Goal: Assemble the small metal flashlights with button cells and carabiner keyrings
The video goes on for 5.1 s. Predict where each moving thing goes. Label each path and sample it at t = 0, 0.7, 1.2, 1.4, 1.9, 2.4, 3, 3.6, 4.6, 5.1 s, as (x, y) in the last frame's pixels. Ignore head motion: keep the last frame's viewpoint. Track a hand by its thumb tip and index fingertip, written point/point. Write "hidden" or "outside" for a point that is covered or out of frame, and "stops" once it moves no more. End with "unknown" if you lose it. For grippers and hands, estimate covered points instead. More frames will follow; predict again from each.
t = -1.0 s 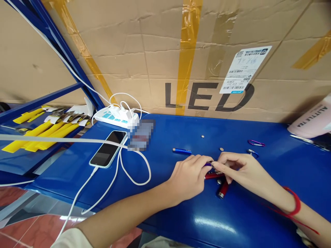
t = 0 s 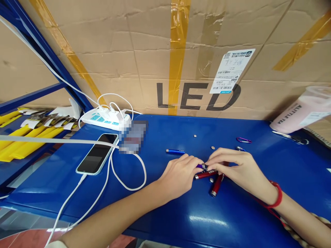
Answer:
left hand: (198, 166)/(202, 169) (199, 166)/(203, 167) (199, 164)/(205, 162) (198, 163)/(204, 163) (201, 164)/(206, 164) (200, 166)/(207, 167) (197, 165)/(207, 168) (197, 160)/(204, 162) (201, 171)/(202, 176) (198, 166)/(203, 171)
right hand: (209, 164)/(206, 168) (204, 166)/(209, 173) (204, 163)/(205, 168) (204, 162)/(205, 166) (207, 162)/(209, 167) (207, 165)/(210, 175) (203, 166)/(211, 180) (213, 163)/(207, 161) (206, 168)/(209, 173) (204, 169)/(209, 175)

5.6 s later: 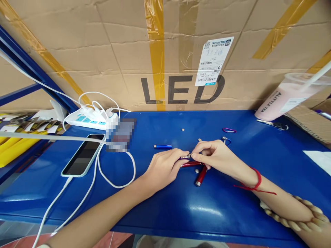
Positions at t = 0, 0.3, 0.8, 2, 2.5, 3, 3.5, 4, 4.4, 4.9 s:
left hand: (185, 158)/(188, 158) (186, 157)/(191, 155) (186, 159)/(193, 164) (179, 152)/(186, 152) (181, 155)/(187, 158) (181, 159)/(185, 164) (183, 161)/(187, 164) (182, 156)/(187, 154) (179, 156)/(186, 153) (181, 159)/(188, 161)
right hand: (189, 156)/(190, 160) (190, 155)/(193, 159) (192, 160)/(195, 169) (186, 154)/(190, 166) (189, 155)/(187, 154) (185, 159)/(189, 162) (185, 160)/(189, 163) (187, 156)/(188, 157) (190, 159)/(187, 151) (193, 157)/(190, 156)

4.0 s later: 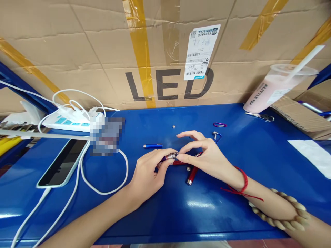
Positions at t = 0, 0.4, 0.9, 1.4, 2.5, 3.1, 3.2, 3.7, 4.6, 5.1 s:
purple metal flashlight with keyring: (169, 157) (167, 157) (171, 159) (172, 164) (176, 164) (175, 159) (176, 160) (174, 162) (173, 160) (162, 157)
left hand: (170, 156)/(176, 153) (167, 157)/(175, 152) (170, 159)/(177, 160) (173, 163)/(176, 167) (175, 163)/(178, 166) (172, 159)/(179, 162) (171, 159)/(179, 164) (174, 160)/(179, 170) (172, 160)/(184, 158) (171, 156)/(175, 153)
right hand: (175, 155)/(177, 156) (179, 158)/(175, 151) (181, 156)/(178, 155) (177, 160)/(180, 163) (178, 160)/(181, 163) (180, 158)/(181, 161) (181, 159)/(182, 162) (183, 157)/(186, 167) (173, 159)/(183, 175) (183, 138)/(198, 161)

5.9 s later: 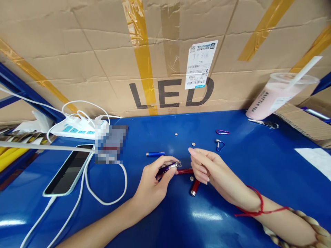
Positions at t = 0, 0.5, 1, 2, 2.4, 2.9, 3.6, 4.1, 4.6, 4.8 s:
purple metal flashlight with keyring: (167, 169) (165, 163) (168, 170) (171, 178) (171, 175) (174, 170) (173, 170) (173, 173) stops
left hand: (175, 166)/(180, 163) (171, 162)/(176, 160) (174, 167)/(182, 168) (180, 177)/(178, 183) (178, 175)/(182, 167) (175, 171)/(182, 169) (174, 170)/(181, 171) (179, 175)/(182, 173) (176, 173)/(180, 175) (177, 173)/(180, 176)
right hand: (187, 148)/(202, 168) (186, 167)/(177, 164) (188, 168)/(178, 171) (177, 174)/(180, 171) (177, 174)/(185, 170) (178, 171)/(181, 166) (188, 169)/(182, 169) (187, 168)/(183, 173) (185, 168)/(184, 173) (184, 169)/(185, 175)

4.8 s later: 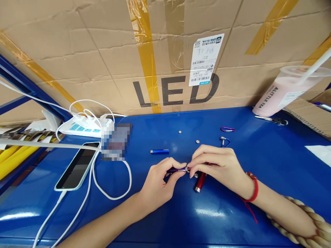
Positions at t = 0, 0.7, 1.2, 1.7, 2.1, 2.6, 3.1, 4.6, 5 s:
left hand: (182, 169)/(185, 172) (183, 168)/(185, 170) (183, 167)/(186, 166) (182, 169)/(188, 172) (178, 170)/(182, 175) (182, 170)/(182, 169) (182, 168)/(185, 163) (186, 167)/(191, 160) (184, 167)/(190, 167)
right hand: (190, 166)/(190, 171) (187, 166)/(188, 169) (184, 169)/(188, 170) (186, 169)/(189, 174) (186, 171)/(191, 178) (181, 167)/(194, 185) (181, 165)/(191, 182) (181, 167)/(197, 179) (181, 170)/(194, 179)

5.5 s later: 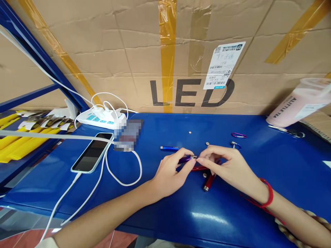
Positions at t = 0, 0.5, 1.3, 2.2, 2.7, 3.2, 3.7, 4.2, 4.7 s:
purple metal flashlight with keyring: (186, 159) (185, 162) (190, 166) (189, 164) (188, 163) (191, 166) (190, 164) (191, 165) (186, 163)
left hand: (194, 160)/(195, 160) (194, 162)/(197, 163) (193, 167)/(199, 168) (193, 164)/(198, 163) (193, 164)/(198, 164) (194, 166)/(200, 166) (194, 165)/(199, 162) (192, 164)/(197, 166) (192, 164)/(196, 166)
right hand: (196, 159)/(198, 162) (205, 160)/(197, 161) (205, 161)/(201, 167) (196, 164)/(199, 167) (196, 161)/(199, 166) (195, 163)/(200, 169) (195, 162)/(201, 169) (197, 163)/(198, 162) (206, 160)/(196, 161)

